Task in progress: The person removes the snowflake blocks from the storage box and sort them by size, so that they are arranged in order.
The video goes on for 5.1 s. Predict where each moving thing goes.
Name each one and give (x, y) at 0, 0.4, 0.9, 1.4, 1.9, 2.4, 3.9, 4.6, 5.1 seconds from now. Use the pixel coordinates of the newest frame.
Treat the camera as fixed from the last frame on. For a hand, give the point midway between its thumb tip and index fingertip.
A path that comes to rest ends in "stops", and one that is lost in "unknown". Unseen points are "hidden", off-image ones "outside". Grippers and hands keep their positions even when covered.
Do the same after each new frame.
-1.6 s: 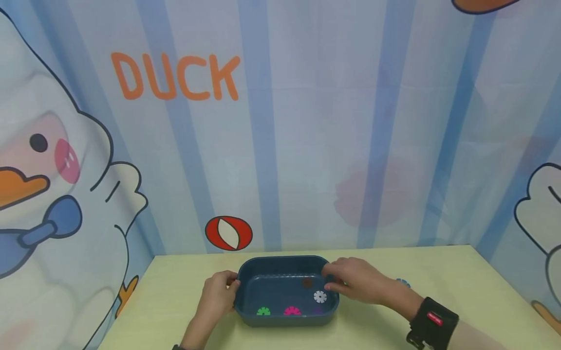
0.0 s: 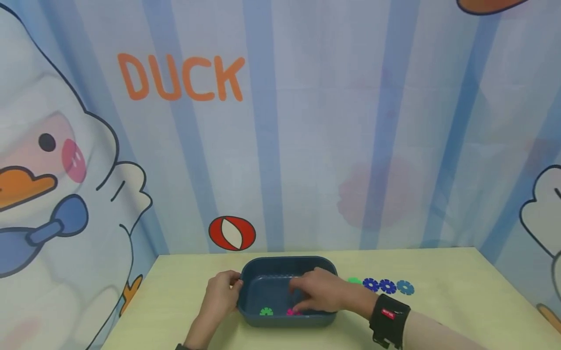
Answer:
pink snowflake block: (293, 312) (293, 312) (295, 312) (297, 310) (298, 293) (312, 281) (354, 280) (374, 280) (388, 281)
right hand: (291, 294) (290, 299) (292, 301) (296, 300) (292, 287) (306, 273) (343, 271) (362, 269) (375, 270)

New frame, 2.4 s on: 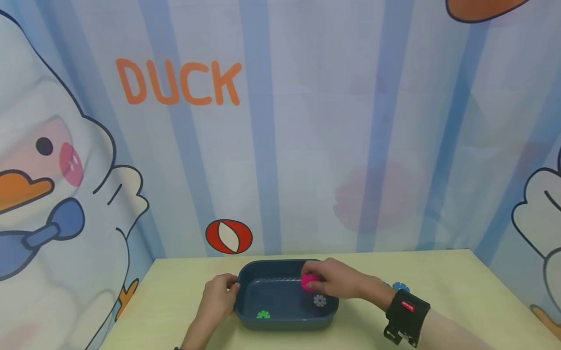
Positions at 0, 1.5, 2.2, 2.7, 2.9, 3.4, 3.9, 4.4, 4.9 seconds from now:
pink snowflake block: (309, 283) (350, 282) (370, 282) (384, 283) (390, 281) (401, 279) (413, 281) (418, 285) (419, 287)
right hand: (303, 276) (339, 273) (358, 271) (371, 272) (375, 271) (387, 268) (397, 271) (402, 273) (403, 275)

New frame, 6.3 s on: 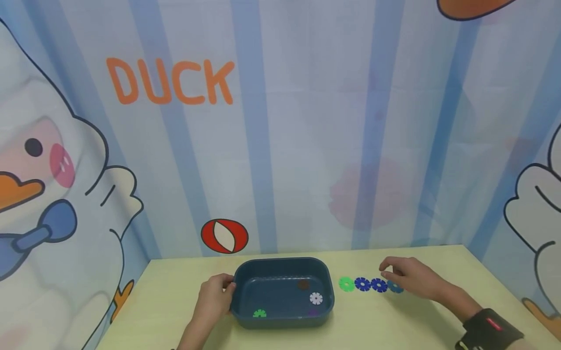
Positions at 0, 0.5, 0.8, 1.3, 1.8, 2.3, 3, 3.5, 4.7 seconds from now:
right hand: (371, 265) (354, 268) (347, 268) (330, 267) (313, 268) (300, 276) (285, 283) (277, 292) (261, 301)

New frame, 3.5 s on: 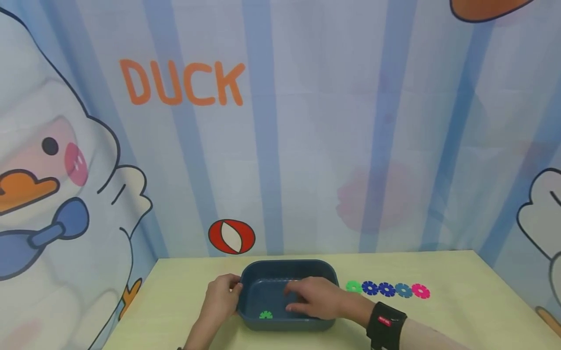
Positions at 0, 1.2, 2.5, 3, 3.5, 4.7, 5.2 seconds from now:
green snowflake block: (266, 315) (266, 315) (267, 315) (273, 305) (284, 291) (323, 275) (339, 274)
right hand: (284, 293) (268, 302) (274, 302) (268, 301) (278, 285) (313, 269) (330, 267)

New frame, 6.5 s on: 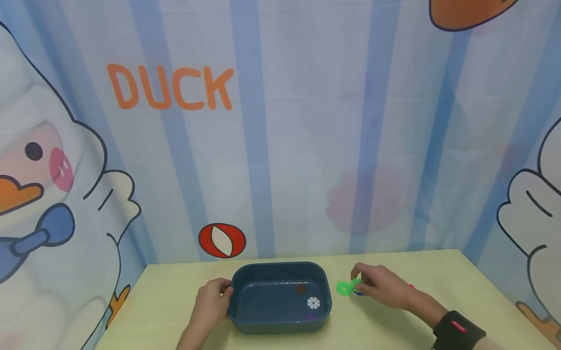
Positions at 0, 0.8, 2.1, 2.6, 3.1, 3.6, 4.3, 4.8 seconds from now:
green snowflake block: (357, 284) (371, 279) (394, 283) (403, 284) (418, 282) (421, 282) (422, 287) (423, 290)
right hand: (346, 275) (358, 271) (380, 272) (388, 273) (403, 272) (407, 271) (407, 276) (390, 265)

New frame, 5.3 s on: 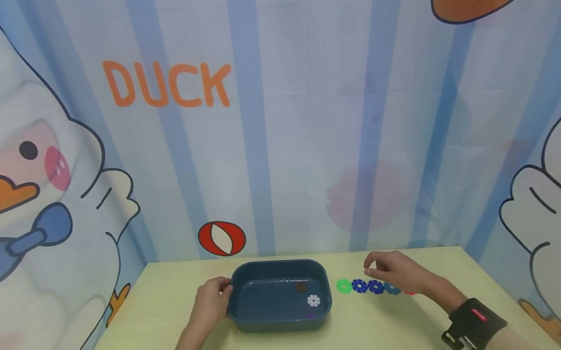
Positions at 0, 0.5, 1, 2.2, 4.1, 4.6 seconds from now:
right hand: (358, 264) (337, 260) (318, 267) (295, 275) (297, 277) (291, 278)

